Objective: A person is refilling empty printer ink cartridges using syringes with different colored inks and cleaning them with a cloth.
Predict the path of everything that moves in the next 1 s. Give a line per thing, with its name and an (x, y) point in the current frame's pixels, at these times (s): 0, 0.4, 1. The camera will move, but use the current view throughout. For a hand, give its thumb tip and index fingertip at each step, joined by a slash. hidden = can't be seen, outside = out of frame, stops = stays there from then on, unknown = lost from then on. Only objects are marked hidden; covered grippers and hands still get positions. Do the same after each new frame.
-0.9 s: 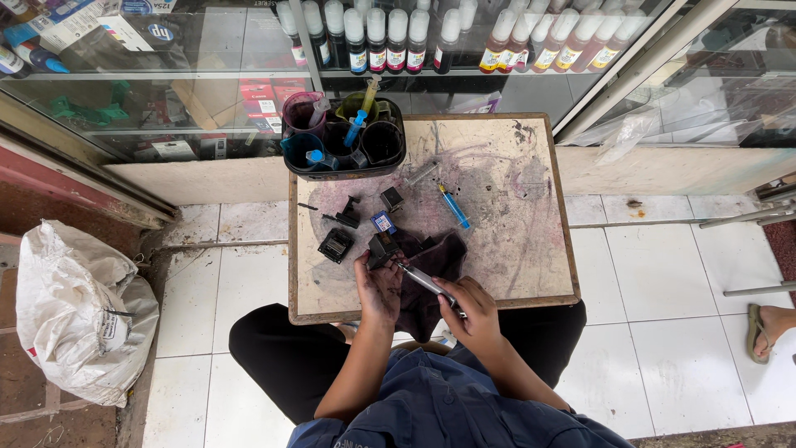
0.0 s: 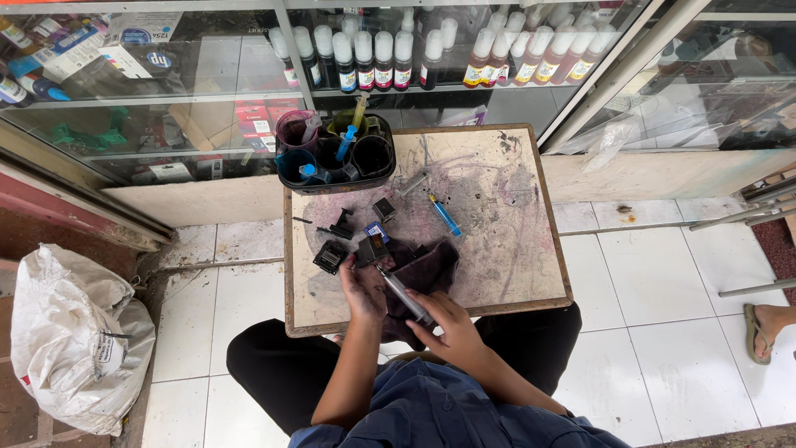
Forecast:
black ink cartridge in refill clip: (371, 250) (356, 235) (355, 226)
large clear syringe: (405, 297) (400, 279) (392, 275)
left hand: (345, 257)/(377, 249) (336, 246)/(355, 225) (324, 235)/(376, 250)
right hand: (408, 328)/(405, 301) (415, 310)/(418, 288) (402, 308)/(409, 296)

